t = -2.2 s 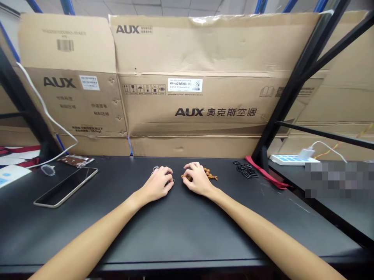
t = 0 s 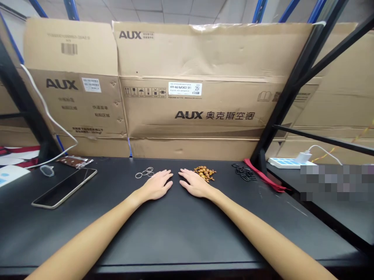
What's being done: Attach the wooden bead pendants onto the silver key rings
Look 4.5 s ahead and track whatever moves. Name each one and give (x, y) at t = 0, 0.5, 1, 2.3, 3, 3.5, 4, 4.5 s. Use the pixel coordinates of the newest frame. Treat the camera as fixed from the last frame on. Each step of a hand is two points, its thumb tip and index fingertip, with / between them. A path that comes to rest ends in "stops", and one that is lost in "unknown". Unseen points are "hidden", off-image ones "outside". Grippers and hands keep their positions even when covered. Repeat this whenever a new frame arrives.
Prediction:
silver key ring: (150, 174) (150, 174) (150, 174) hidden (174, 178) (172, 178) (169, 180) (173, 181)
left hand: (173, 183)/(174, 176) (173, 183)/(174, 176) (173, 183)/(173, 176) (174, 184)/(173, 176) (173, 184)/(178, 180) (171, 182)/(175, 181) (168, 180)/(169, 184) (172, 180)/(172, 184)
right hand: (181, 182)/(178, 174) (181, 181)/(180, 172) (181, 181)/(181, 173) (182, 180)/(177, 175) (189, 174)/(182, 173) (185, 179)/(184, 181) (180, 176)/(181, 179) (178, 181)/(178, 180)

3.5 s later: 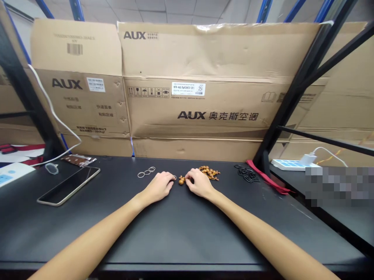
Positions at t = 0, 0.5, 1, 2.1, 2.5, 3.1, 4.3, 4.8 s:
wooden gourd bead pendant: (182, 180) (183, 183) (180, 186) (179, 187) (179, 188) (176, 189) (182, 180) (179, 181)
silver key ring: (174, 177) (172, 180) (175, 181) hidden hidden hidden (176, 183) (175, 186)
right hand: (188, 179)/(186, 181) (182, 176)/(183, 179) (181, 181)/(180, 180) (179, 182)/(179, 181) (180, 183)/(180, 184) (180, 184)/(179, 183) (182, 183)/(183, 183) (179, 185)/(179, 184)

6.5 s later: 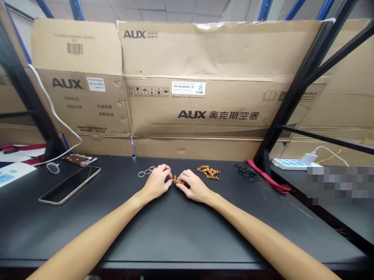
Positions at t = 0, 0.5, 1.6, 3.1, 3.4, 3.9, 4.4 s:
wooden gourd bead pendant: (178, 181) (177, 180) (178, 180) (183, 160) stops
silver key ring: (173, 180) (172, 179) hidden (181, 159) stops
silver key ring: (147, 171) (147, 171) (147, 171) (147, 171) (147, 171) (147, 171) (156, 173)
right hand: (178, 185)/(177, 184) (177, 185)/(177, 184) (178, 184)/(178, 184) (180, 183)/(179, 175) stops

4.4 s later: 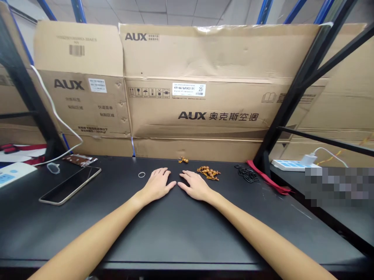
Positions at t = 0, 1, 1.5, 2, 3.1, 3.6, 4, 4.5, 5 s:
wooden gourd bead pendant: hidden hidden hidden (182, 175) (178, 179) stops
silver key ring: (156, 174) (175, 178) (172, 181) hidden hidden (175, 183) hidden hidden hidden
left hand: (175, 182)/(171, 174) (177, 184)/(178, 180) (176, 184)/(175, 178) (176, 183)/(176, 183) stops
right hand: (180, 183)/(180, 175) (180, 184)/(178, 178) (194, 175)/(194, 172) (185, 180)/(181, 178) (184, 183)/(178, 181) (191, 182)/(184, 183) (185, 183)/(181, 182) (184, 178)/(182, 182) (184, 184)/(182, 182)

